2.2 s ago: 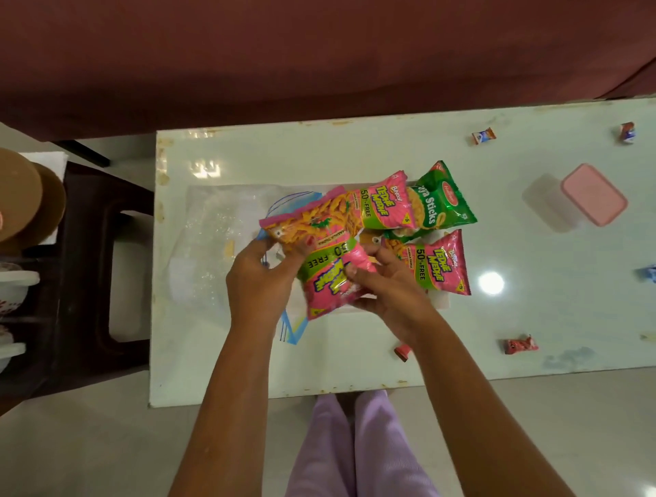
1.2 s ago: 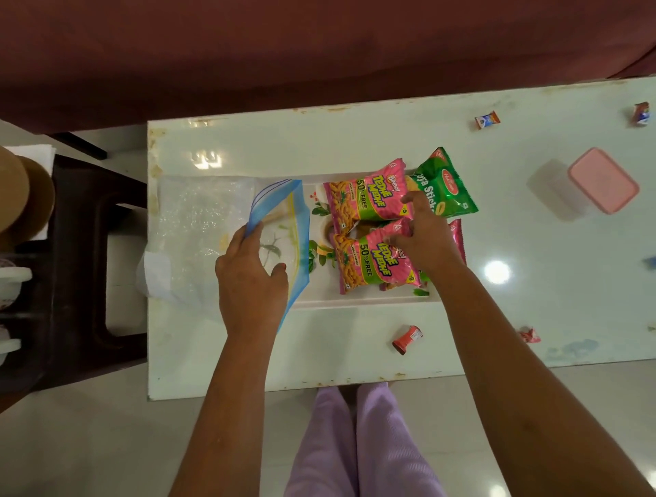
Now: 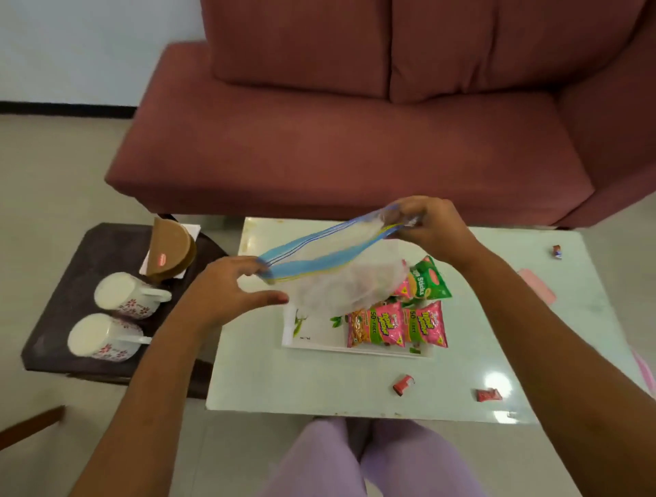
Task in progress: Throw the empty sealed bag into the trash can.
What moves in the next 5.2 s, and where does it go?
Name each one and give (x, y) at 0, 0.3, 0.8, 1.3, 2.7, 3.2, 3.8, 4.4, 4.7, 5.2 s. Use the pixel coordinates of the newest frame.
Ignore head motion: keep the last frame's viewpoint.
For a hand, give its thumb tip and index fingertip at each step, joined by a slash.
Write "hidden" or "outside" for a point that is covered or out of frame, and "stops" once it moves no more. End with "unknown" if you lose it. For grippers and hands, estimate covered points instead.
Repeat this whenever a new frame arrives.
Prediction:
clear zip bag with blue seal: (336, 272) (375, 315) (418, 313) (505, 365) outside outside outside (651, 365) outside outside
left hand: (294, 285)/(279, 266) (288, 211)/(272, 206) (372, 220)/(336, 201) (528, 330)/(508, 295) outside outside outside outside/(645, 366) outside (626, 329)/(634, 323)
right hand: (384, 238)/(385, 230) (466, 189)/(479, 180) (475, 276)/(489, 224) (507, 291)/(499, 263) outside outside outside (644, 369)/(649, 376) (648, 381)/(644, 379) (648, 328)/(634, 322)

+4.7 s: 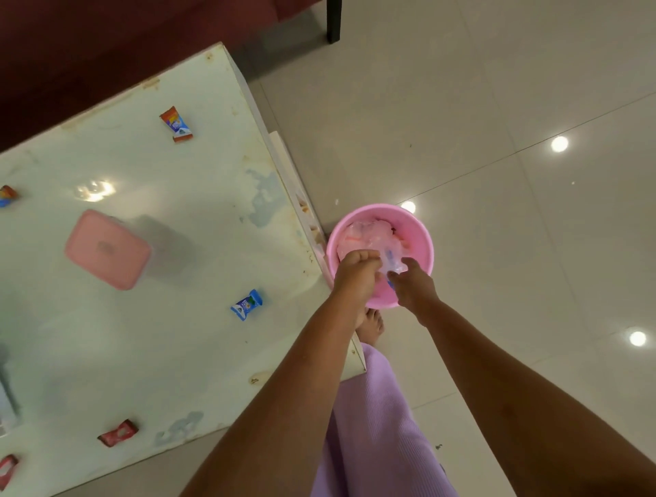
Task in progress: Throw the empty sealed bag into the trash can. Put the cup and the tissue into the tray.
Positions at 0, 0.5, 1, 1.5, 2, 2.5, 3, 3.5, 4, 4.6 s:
clear zip bag with blue seal: (385, 261) (357, 291) hidden hidden hidden hidden hidden hidden hidden hidden
left hand: (376, 265)/(383, 255) (210, 295)/(210, 285) outside outside outside outside outside outside outside outside
right hand: (392, 273)/(402, 260) (274, 259)/(268, 247) outside outside outside outside outside outside outside outside

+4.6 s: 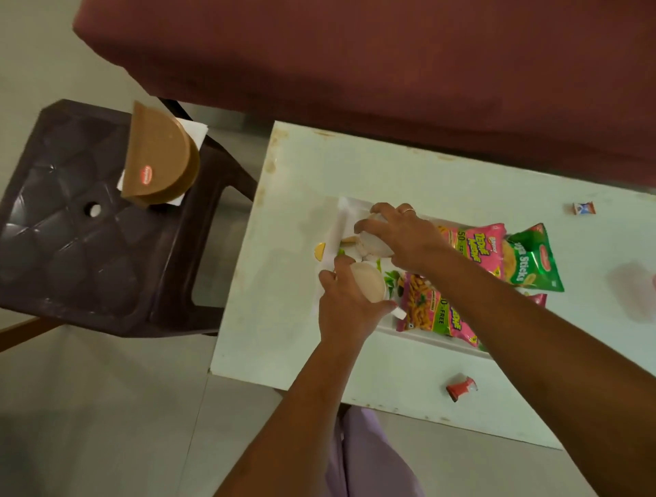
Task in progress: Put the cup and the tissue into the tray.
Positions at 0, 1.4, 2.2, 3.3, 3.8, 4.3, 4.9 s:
white floral mug: (367, 284) (392, 280) hidden (394, 289) stops
white floral mug: (374, 242) (395, 243) (405, 238) stops
brown semicircular tissue holder: (159, 156) (159, 156) (159, 156) (311, 208) (351, 247) (352, 247) (348, 252)
left hand: (399, 302)/(351, 259) (422, 290)/(370, 261) (304, 292)/(257, 267) (282, 209)/(295, 203) (337, 249)/(344, 244) (331, 259)/(339, 251) (143, 186)/(139, 167)
right hand: (402, 253)/(361, 225) (423, 257)/(380, 234) (341, 249)/(317, 212) (300, 230)/(303, 232) (333, 268)/(340, 263) (333, 269)/(347, 260) (188, 191)/(194, 184)

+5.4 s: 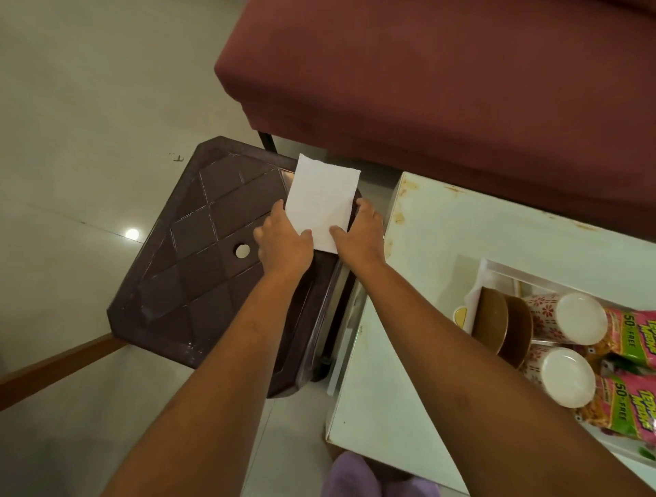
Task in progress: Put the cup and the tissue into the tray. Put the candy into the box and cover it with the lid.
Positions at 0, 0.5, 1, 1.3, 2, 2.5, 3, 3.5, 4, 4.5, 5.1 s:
white paper tissue: (322, 202) (351, 230) (448, 276) (503, 305) (521, 309) (529, 323) (504, 315) (498, 318) (502, 334) (492, 325) (492, 325)
left hand: (305, 226)/(281, 202) (346, 253)/(341, 233) (447, 289)/(442, 273) (508, 318)/(506, 296) (527, 348)/(532, 326) (541, 357)/(537, 337) (512, 346)/(512, 340) (502, 367)/(499, 358) (545, 404)/(543, 387) outside outside
right hand: (331, 224)/(356, 199) (356, 253)/(365, 232) (451, 284)/(451, 271) (523, 317)/(514, 302) (544, 340)/(536, 327) (544, 352)/(541, 340) (510, 357)/(508, 340) (506, 377)/(506, 341) (552, 440)/(540, 393) outside outside

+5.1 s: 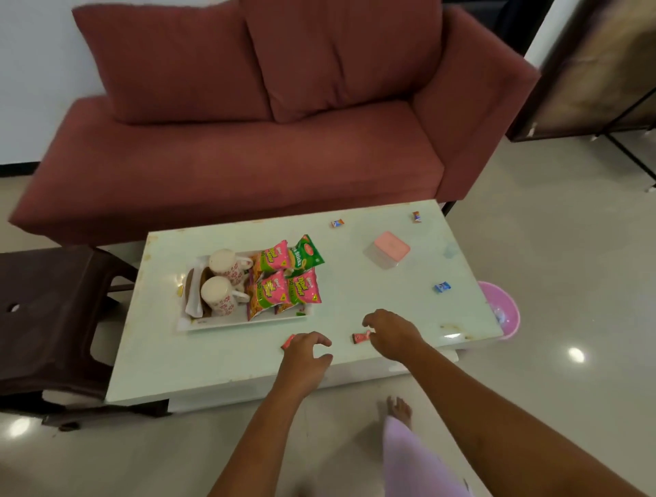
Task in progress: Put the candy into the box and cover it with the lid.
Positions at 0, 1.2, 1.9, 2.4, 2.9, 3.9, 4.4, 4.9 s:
pink plastic lid: (392, 246) (381, 255) (386, 267) (406, 241) (418, 266) (399, 281) (403, 276) (423, 264)
small clear plastic box: (387, 253) (380, 262) (378, 273) (367, 285) (373, 291) (390, 289) (398, 284) (421, 270)
left hand: (333, 351)/(335, 341) (384, 280)/(364, 264) (395, 283)/(374, 262) (379, 290)/(355, 277) (388, 298)/(364, 281) (406, 293)/(383, 275) (402, 284)/(392, 274) (361, 271)/(356, 262)
right hand: (376, 328)/(367, 320) (390, 275)/(387, 257) (388, 287)/(380, 258) (394, 249)/(398, 233) (415, 261)/(416, 263) (402, 296)/(393, 276) (407, 291)/(400, 268) (381, 270)/(380, 252)

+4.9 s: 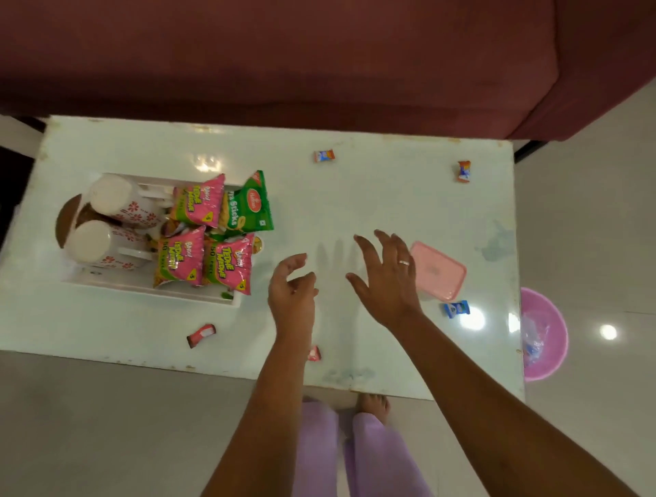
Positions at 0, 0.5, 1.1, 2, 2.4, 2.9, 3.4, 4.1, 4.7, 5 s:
pink snack packet: (180, 257) (180, 257) (188, 260) (290, 263) (284, 261) stops
white floral mug: (102, 246) (102, 246) (104, 245) (210, 249) stops
white floral mug: (123, 200) (123, 200) (120, 199) (223, 201) stops
brown semicircular tissue holder: (72, 220) (72, 220) (64, 216) (169, 228) (182, 224) stops
white paper tissue: (78, 218) (78, 218) (68, 220) (174, 230) (180, 222) stops
white rectangular serving tray: (156, 238) (156, 238) (158, 237) (257, 240) stops
pink plastic lid: (437, 271) (437, 271) (437, 271) (437, 271) (437, 271) (437, 271) (425, 275) (454, 272) (460, 265) (461, 265)
small clear plastic box: (432, 276) (432, 276) (432, 276) (432, 276) (432, 276) (432, 276) (404, 281) (411, 302) (397, 309) (393, 306)
left hand: (309, 274)/(304, 255) (13, 255)/(11, 252) (32, 202)/(65, 215) (139, 205)/(160, 221) (160, 213)/(142, 201) (383, 302)/(381, 271) (419, 311)/(400, 250) (419, 328)/(390, 285) (394, 336)/(368, 295) (347, 359)/(345, 330)
right hand: (350, 273)/(361, 238) (253, 221)/(248, 232) (246, 216)/(246, 228) (336, 221)/(332, 231) (366, 255)/(386, 235) (413, 288)/(425, 236) (409, 295)/(400, 244) (470, 257)/(461, 242) (480, 276)/(475, 257) (461, 318)/(449, 299)

